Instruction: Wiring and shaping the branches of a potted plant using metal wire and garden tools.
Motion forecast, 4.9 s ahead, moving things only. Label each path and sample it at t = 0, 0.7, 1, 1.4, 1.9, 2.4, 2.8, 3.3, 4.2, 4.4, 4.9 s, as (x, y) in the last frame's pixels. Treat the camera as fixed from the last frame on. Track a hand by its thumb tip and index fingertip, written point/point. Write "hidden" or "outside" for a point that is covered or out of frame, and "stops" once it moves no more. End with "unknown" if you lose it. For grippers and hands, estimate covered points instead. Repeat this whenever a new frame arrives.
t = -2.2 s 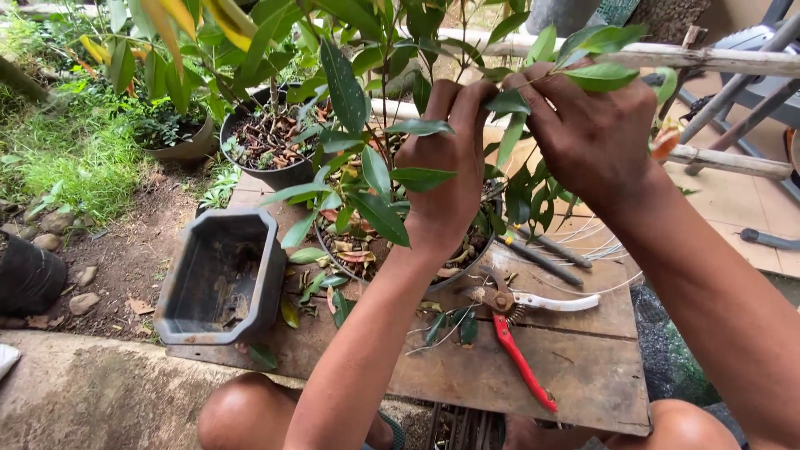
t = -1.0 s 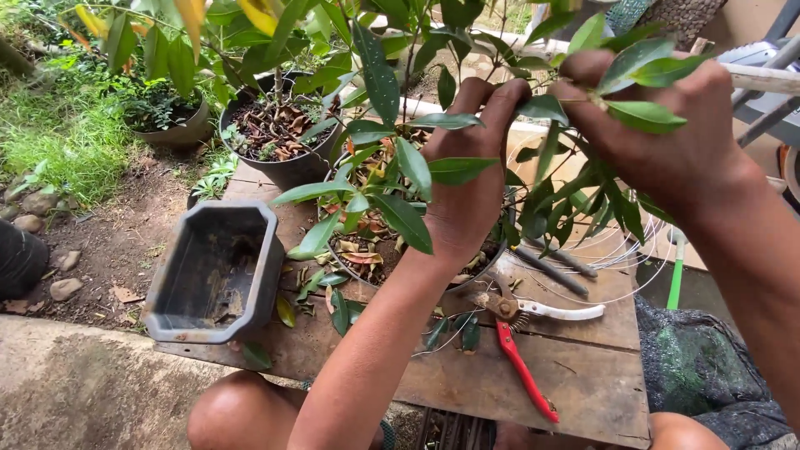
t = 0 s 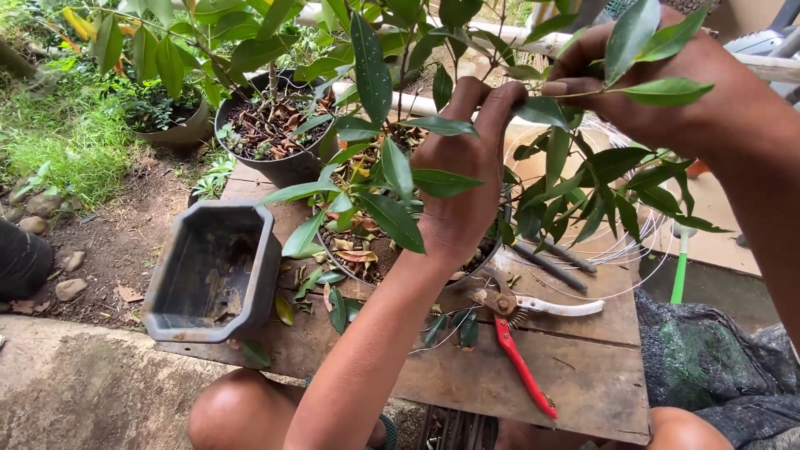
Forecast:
leafy plant in round pot: (412, 188) (416, 188) (435, 183) (432, 180) (430, 172) (430, 176) (420, 177) (412, 180) (418, 182) (417, 183) (411, 185)
left hand: (504, 110)/(518, 82) (486, 133)/(516, 81) (489, 239)/(498, 215) (468, 194)/(464, 114) (472, 113)/(423, 59) (467, 90)/(426, 46) (469, 82)/(440, 61) (458, 86)/(445, 59) (486, 120)/(491, 97) (483, 114)/(490, 104) (470, 116)/(471, 102)
right hand: (555, 89)/(558, 89) (700, 84)/outside (557, 270)/(547, 233) (512, 98)/(504, 96) (481, 78)/(488, 88) (469, 91)/(507, 85) (482, 130)/(498, 111) (478, 119)/(519, 100) (507, 112)/(535, 98) (522, 127)/(535, 93) (495, 94)/(516, 127)

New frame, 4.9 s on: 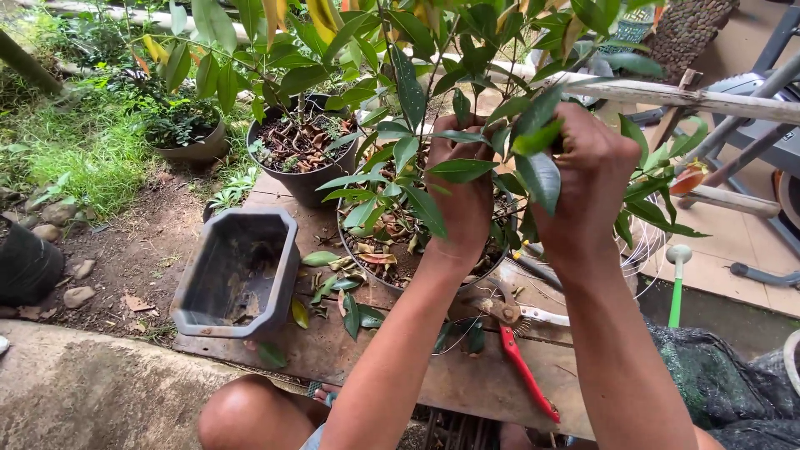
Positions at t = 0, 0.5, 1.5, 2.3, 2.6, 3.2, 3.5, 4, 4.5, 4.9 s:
left hand: (481, 133)/(482, 121) (492, 149)/(493, 123) (354, 246)/(353, 208) (396, 229)/(364, 192) (393, 227)/(383, 194) (391, 233)/(360, 174) (426, 229)/(368, 144) (415, 197)/(407, 170) (428, 201)/(408, 161) (427, 203)/(407, 158)
right hand: (505, 114)/(523, 142) (543, 145)/(561, 105) (447, 192)/(456, 159) (441, 167)/(444, 161) (443, 170)/(450, 173) (437, 165)/(452, 156) (446, 176)/(482, 158) (462, 219)/(454, 201) (446, 173)/(441, 164) (454, 142)/(458, 155)

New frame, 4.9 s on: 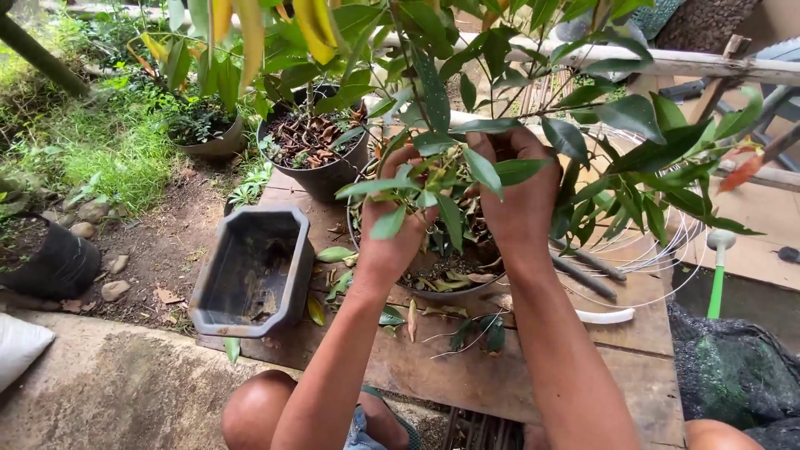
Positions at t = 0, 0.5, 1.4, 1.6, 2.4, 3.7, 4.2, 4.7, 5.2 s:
leafy plant in round pot: (446, 194) (450, 195) (430, 195) (430, 195) (430, 195) (434, 196) stops
left hand: (442, 195)/(420, 148) (367, 186)/(413, 166) (331, 224)/(275, 162) (295, 216)/(294, 199) (313, 222)/(310, 202) (400, 191)/(389, 156) (415, 178)/(421, 162) (428, 180)/(419, 147) (428, 190)/(420, 156)
right hand: (469, 130)/(475, 144) (485, 124)/(479, 161) (512, 270)/(514, 215) (527, 313)/(525, 276) (509, 343)/(497, 320) (468, 146)/(453, 144) (481, 138)/(474, 150) (476, 151)/(484, 158) (462, 146)/(464, 150)

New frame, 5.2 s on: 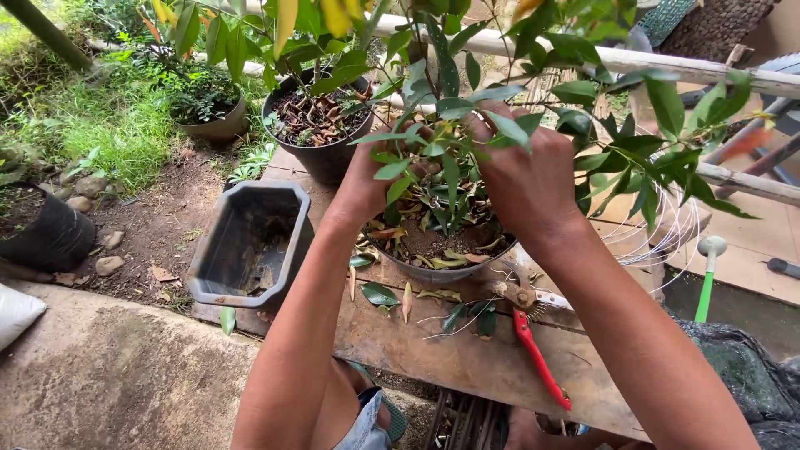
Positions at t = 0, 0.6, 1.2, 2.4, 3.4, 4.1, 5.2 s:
left hand: (438, 167)/(432, 133) (405, 166)/(419, 118) (415, 155)/(415, 120) (315, 160)/(327, 161) (428, 193)/(412, 193) (416, 200)/(402, 214) (505, 246)/(492, 227)
right hand: (476, 123)/(478, 127) (511, 205)/(515, 137) (504, 155)/(505, 135) (567, 312)/(558, 287) (425, 201)/(431, 197) (494, 228)/(497, 218) (531, 235)/(527, 248)

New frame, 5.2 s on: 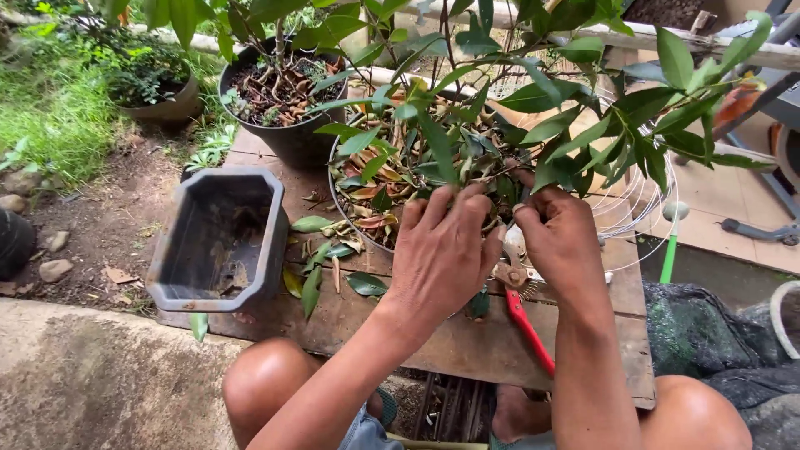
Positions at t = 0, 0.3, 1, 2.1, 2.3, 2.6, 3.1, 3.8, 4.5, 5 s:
leafy plant in round pot: (431, 156) (427, 150) (428, 150) (436, 155) (432, 149) (437, 153) (437, 153) (451, 162) (448, 158) (454, 155)
left hand: (498, 227)/(483, 208) (474, 211)/(476, 167) (487, 195)/(494, 170) (474, 196)/(496, 166) (485, 179)/(497, 164) (486, 198)/(501, 196) (285, 181)/(280, 171) (339, 165)/(352, 141) (379, 245)/(356, 219) (296, 211)/(337, 186)
right hand: (522, 213)/(519, 227) (516, 211)/(508, 208) (491, 189)/(533, 166) (512, 185)/(515, 164) (534, 193)/(543, 167) (558, 212)/(565, 192) (531, 231)/(537, 205) (531, 214)/(535, 172) (543, 150)/(521, 111) (562, 174)/(534, 156)

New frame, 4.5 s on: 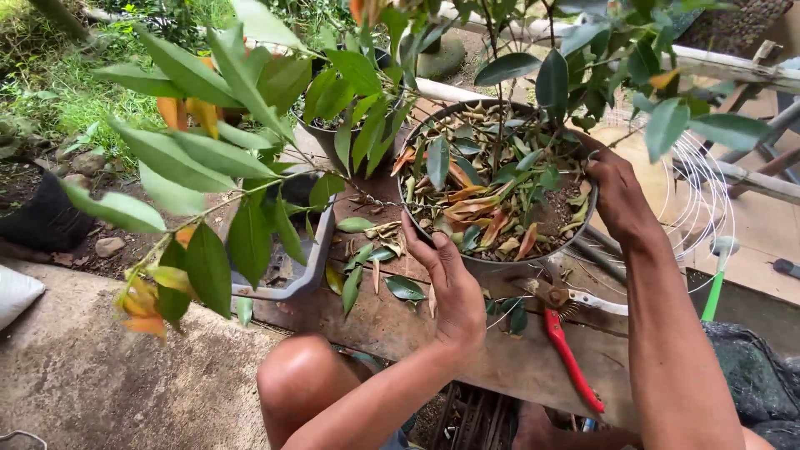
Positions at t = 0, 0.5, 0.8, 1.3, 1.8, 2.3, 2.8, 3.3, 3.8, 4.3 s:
leafy plant in round pot: (496, 169) (502, 167) (505, 169) (500, 170) (508, 175) (505, 173) (512, 171) (530, 169) stops
left hand: (432, 243)/(404, 219) (359, 204)/(394, 184) (396, 189)/(405, 160) (407, 192)/(404, 163) (376, 201)/(355, 185) (397, 194)/(403, 183) (412, 190)/(401, 182) (417, 182)/(432, 171) (395, 197)/(420, 200) (410, 185)/(427, 201)
right hand: (591, 169)/(569, 131) (612, 193)/(580, 174) (591, 217)/(582, 184) (596, 213)/(590, 167) (485, 256)/(488, 243) (423, 203)/(430, 192) (428, 196)/(431, 194) (431, 199)/(438, 196) (435, 204)/(442, 198) (432, 203)/(434, 202)

